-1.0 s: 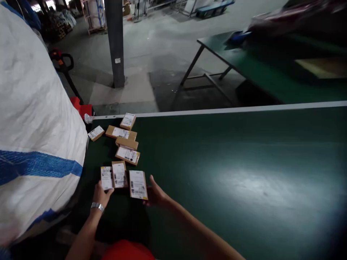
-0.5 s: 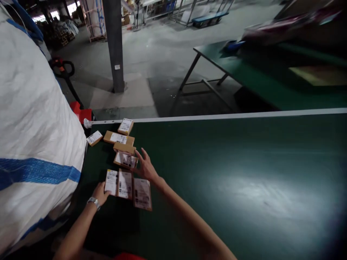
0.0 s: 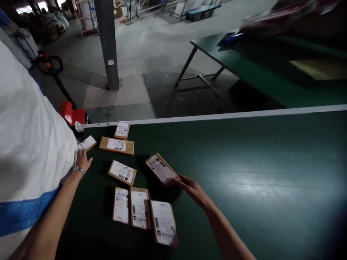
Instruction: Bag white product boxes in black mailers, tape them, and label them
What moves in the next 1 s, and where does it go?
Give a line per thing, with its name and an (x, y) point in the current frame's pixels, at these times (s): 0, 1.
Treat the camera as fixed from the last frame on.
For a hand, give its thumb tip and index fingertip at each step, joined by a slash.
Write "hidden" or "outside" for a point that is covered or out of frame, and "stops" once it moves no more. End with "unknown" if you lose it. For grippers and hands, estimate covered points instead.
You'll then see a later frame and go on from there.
small labeled cardboard box: (123, 173) (136, 208)
flat brown cardboard box: (162, 169) (172, 174)
small white-labeled box: (87, 144) (115, 200)
left hand: (91, 158)/(87, 150) (118, 206)/(113, 198)
right hand: (172, 176)/(169, 176) (137, 221)/(144, 202)

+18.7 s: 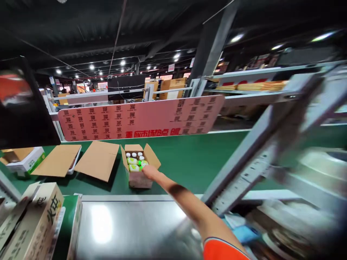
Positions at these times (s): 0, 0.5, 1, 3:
carton of bottled drinks: (139, 168) (156, 228) outside outside
right hand: (142, 173)/(144, 173) outside outside outside

